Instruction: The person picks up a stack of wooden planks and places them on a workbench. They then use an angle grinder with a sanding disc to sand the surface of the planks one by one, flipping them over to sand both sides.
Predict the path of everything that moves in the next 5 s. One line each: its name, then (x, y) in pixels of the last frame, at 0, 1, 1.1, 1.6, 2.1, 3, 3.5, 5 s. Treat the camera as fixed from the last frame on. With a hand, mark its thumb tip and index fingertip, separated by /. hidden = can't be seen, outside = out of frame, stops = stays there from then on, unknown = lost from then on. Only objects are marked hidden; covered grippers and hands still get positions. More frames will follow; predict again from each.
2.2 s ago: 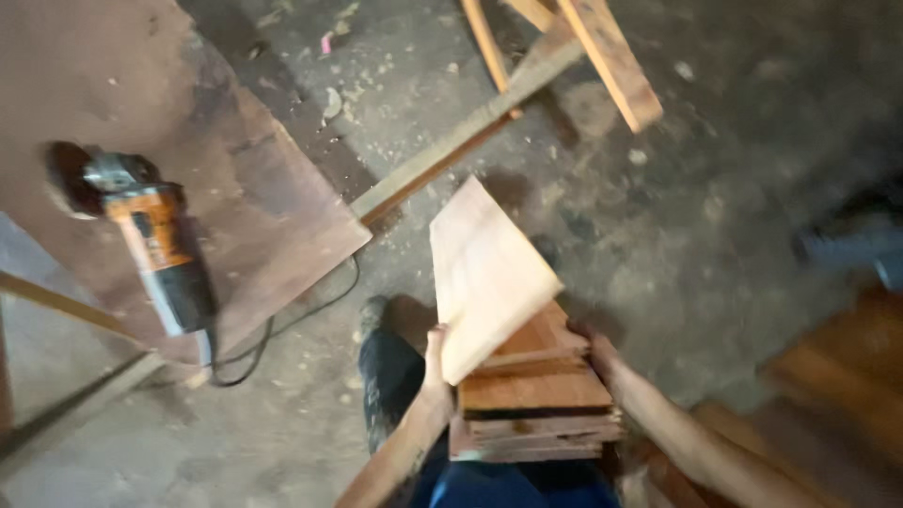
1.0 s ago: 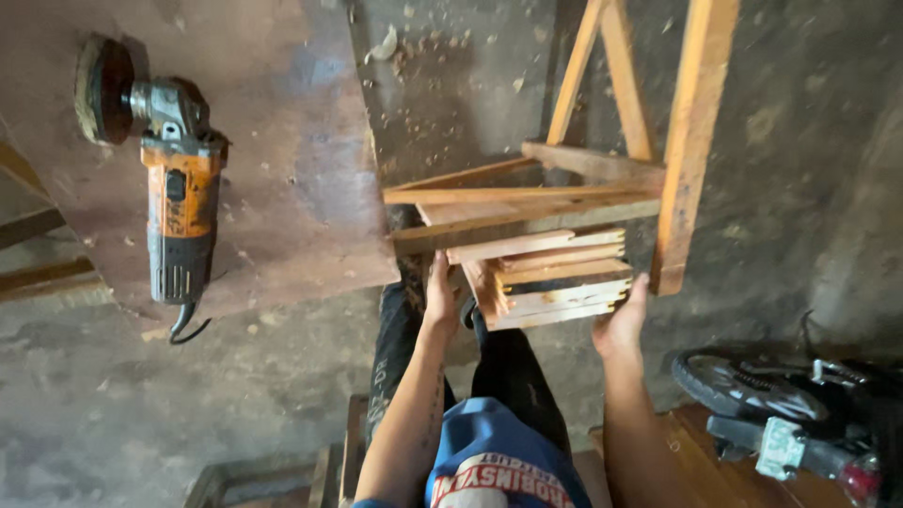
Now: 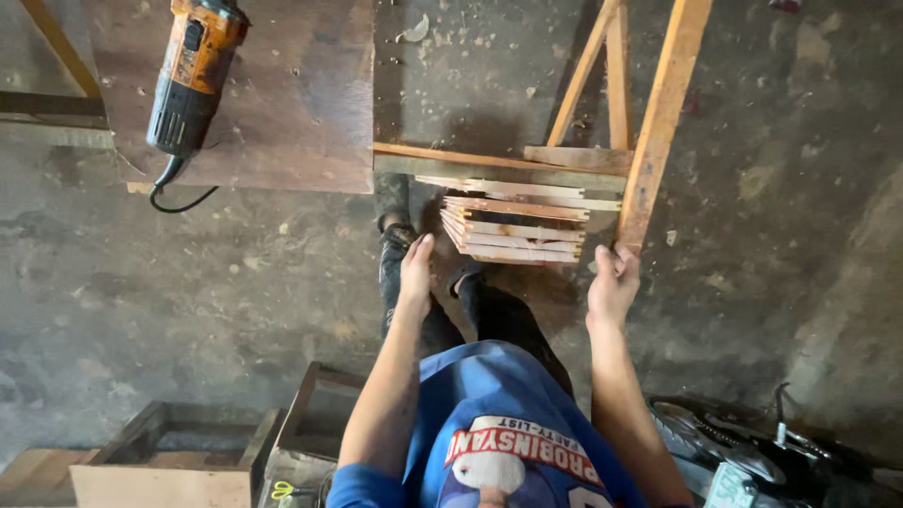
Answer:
orange angle grinder: (198, 54) (198, 54) (198, 54) (186, 48) (26, 325) (58, 433) (13, 364) (198, 249)
pale wide wooden plank: (515, 190) (515, 190) (515, 190) (543, 198) (476, 202) outside (128, 78) (146, 118)
left hand: (429, 237)/(433, 232) (241, 229)/(203, 202) (221, 181)/(183, 144) (207, 136)/(172, 105) (114, 363)/(109, 353) (124, 432)/(134, 431) (98, 385)/(102, 383) (69, 66)/(30, 2)
right hand: (602, 251)/(612, 244) (476, 183)/(497, 167) (495, 190)/(504, 179) (481, 231)/(488, 198) (392, 267)/(387, 256) outside (238, 223)/(202, 215) (192, 270)/(237, 233)

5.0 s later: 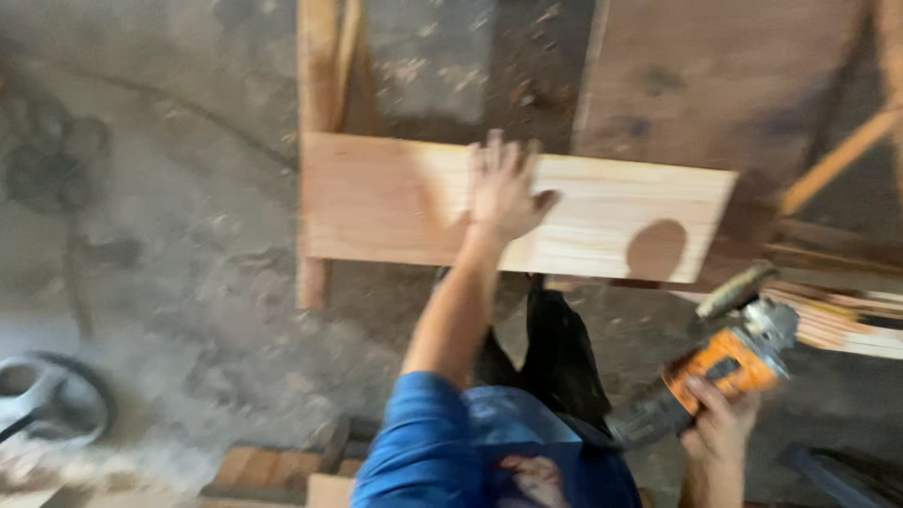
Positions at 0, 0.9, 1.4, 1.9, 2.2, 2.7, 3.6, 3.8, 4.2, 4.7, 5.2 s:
orange angle grinder: (720, 370) (676, 386) (639, 390) (521, 375) (388, 305) (291, 230) (570, 251) (605, 256) (682, 264) (601, 239) (370, 224)
pale wide wooden plank: (515, 207) (478, 225) (489, 229) stops
left hand: (560, 194)/(533, 140) (546, 252)/(532, 216) (611, 449)/(585, 402) (512, 439)/(512, 396) (409, 395)/(416, 342) (354, 300)/(338, 268) (571, 329)/(555, 291) (598, 330)/(582, 292) (656, 329)/(635, 291) (584, 310)/(568, 272) (410, 295)/(391, 259)
right hand: (687, 380)/(719, 349) (652, 390)/(656, 351) (642, 389)/(650, 354) (512, 382)/(540, 336) (369, 320)/(419, 275) (297, 250)/(331, 195) (538, 270)/(601, 236) (571, 271)/(637, 242) (636, 275)/(703, 265) (565, 255)/(630, 232) (362, 244)/(405, 194)

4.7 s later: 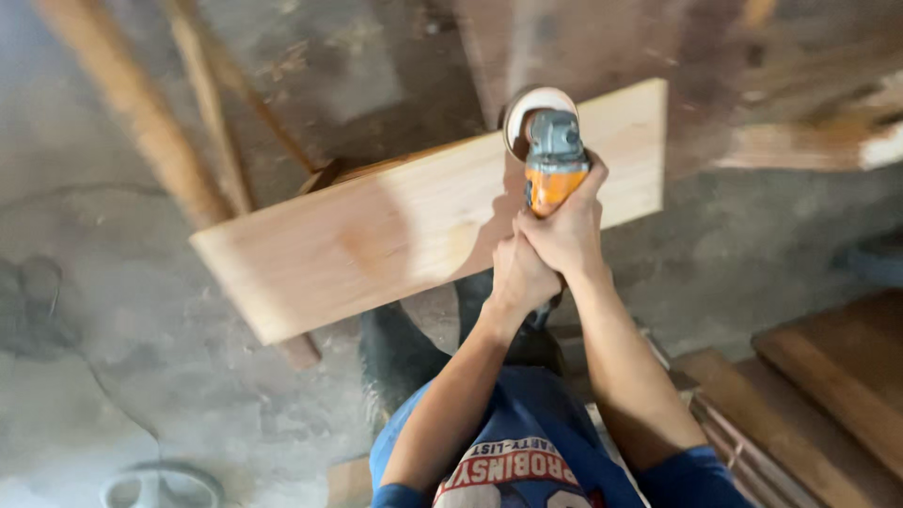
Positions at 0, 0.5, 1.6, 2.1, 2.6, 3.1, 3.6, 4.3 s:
orange angle grinder: (555, 181) (332, 269) (492, 253) (662, 197) (497, 237) (307, 318) (382, 317) (592, 252)
left hand: (571, 254)/(539, 220) (387, 324)/(353, 294) (531, 315)/(515, 288) (652, 269)/(619, 236) (533, 297)/(511, 265) (362, 363)/(337, 334) (428, 374)/(407, 345) (616, 316)/(600, 291)
right hand: (527, 208)/(585, 153) (312, 299)/(323, 234) (472, 280)/(515, 219) (627, 214)/(695, 174) (473, 261)/(520, 196) (291, 348)/(296, 286) (359, 346)/(379, 288) (573, 277)/(629, 226)

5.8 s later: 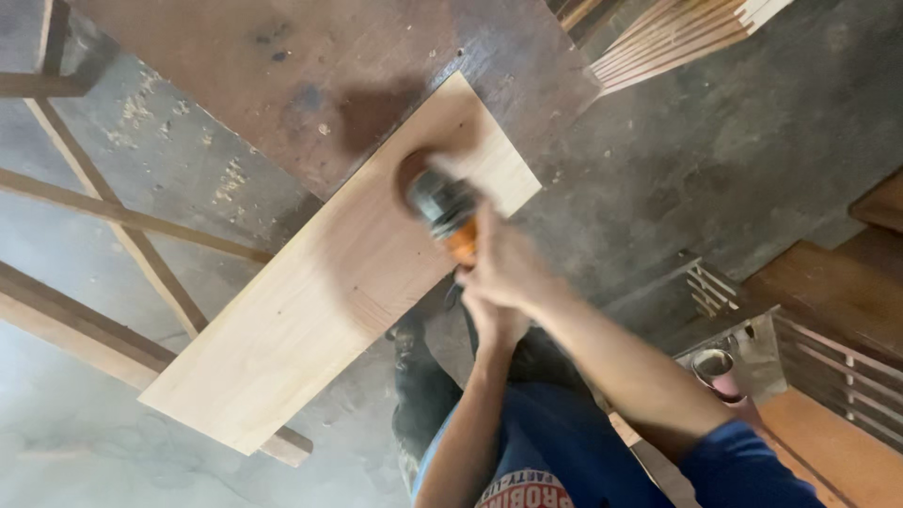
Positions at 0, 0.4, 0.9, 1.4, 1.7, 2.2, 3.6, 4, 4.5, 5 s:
orange angle grinder: (459, 236) (458, 231) (473, 237) (511, 154) (486, 156) (507, 150) (321, 441) (423, 366) (550, 259) (536, 226)
left hand: (498, 255)/(501, 233) (493, 262)/(490, 241) (532, 282)/(504, 249) (550, 238)/(530, 213) (543, 219)/(518, 187) (553, 231)/(529, 198) (380, 454)/(361, 436) (480, 407)/(463, 385) (591, 321)/(564, 295) (568, 298)/(540, 275)
right hand: (459, 268)/(484, 184) (450, 260)/(478, 177) (457, 270)/(494, 193) (483, 193)/(536, 113) (470, 194)/(516, 110) (475, 189)/(524, 115) (327, 468)/(309, 409) (414, 397)/(418, 339) (528, 296)/(561, 235) (512, 262)/(556, 201)

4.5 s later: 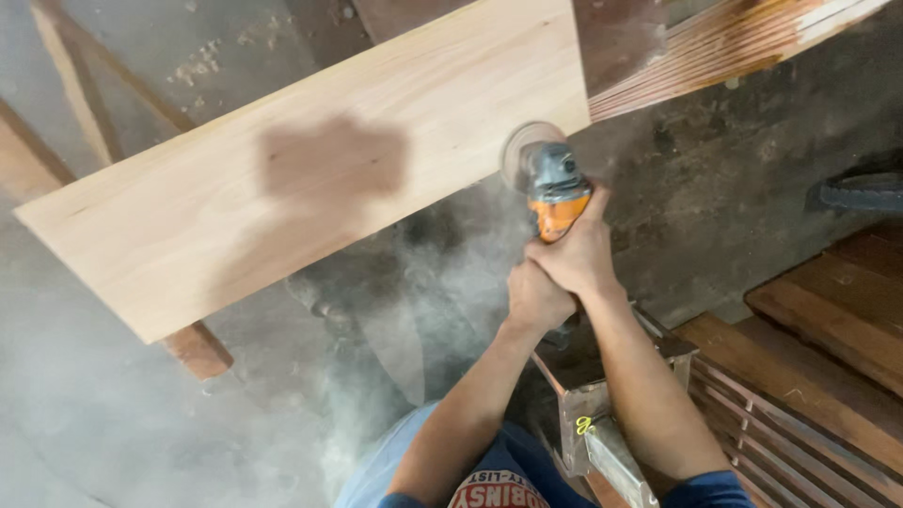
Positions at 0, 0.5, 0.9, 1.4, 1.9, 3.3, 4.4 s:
orange angle grinder: (560, 209) (560, 168) (367, 286) (275, 378) (275, 387) (610, 116) (353, 305)
left hand: (581, 284)/(556, 257) (568, 252)/(541, 227) (431, 336)/(404, 310) (351, 395)/(334, 374) (366, 399)/(335, 383) (620, 195)/(589, 174) (427, 342)/(398, 318)
right hand: (533, 238)/(585, 179) (525, 199)/(589, 144) (351, 323)/(367, 244) (291, 403)/(279, 329) (288, 413)/(284, 338) (575, 146)/(641, 73) (342, 345)/(352, 264)

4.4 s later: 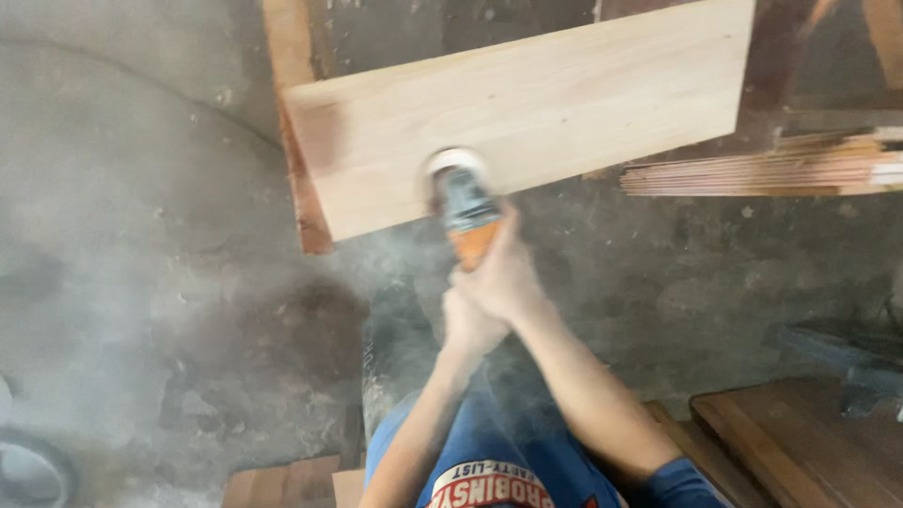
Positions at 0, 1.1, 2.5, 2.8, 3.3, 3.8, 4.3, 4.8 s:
orange angle grinder: (473, 237) (546, 194) (363, 282) (516, 248) (707, 187) (605, 162) (332, 173) (589, 108)
left hand: (518, 298)/(494, 268) (592, 268)/(568, 239) (443, 325)/(409, 300) (555, 310)/(526, 274) (706, 259)/(684, 237) (619, 240)/(597, 213) (413, 236)/(381, 205) (621, 187)/(589, 158)
right hand: (458, 266)/(502, 197) (539, 227)/(585, 157) (376, 317)/(400, 236) (502, 277)/(550, 212) (683, 204)/(749, 171) (582, 183)/(648, 126) (328, 215)/(360, 118) (569, 132)/(630, 59)

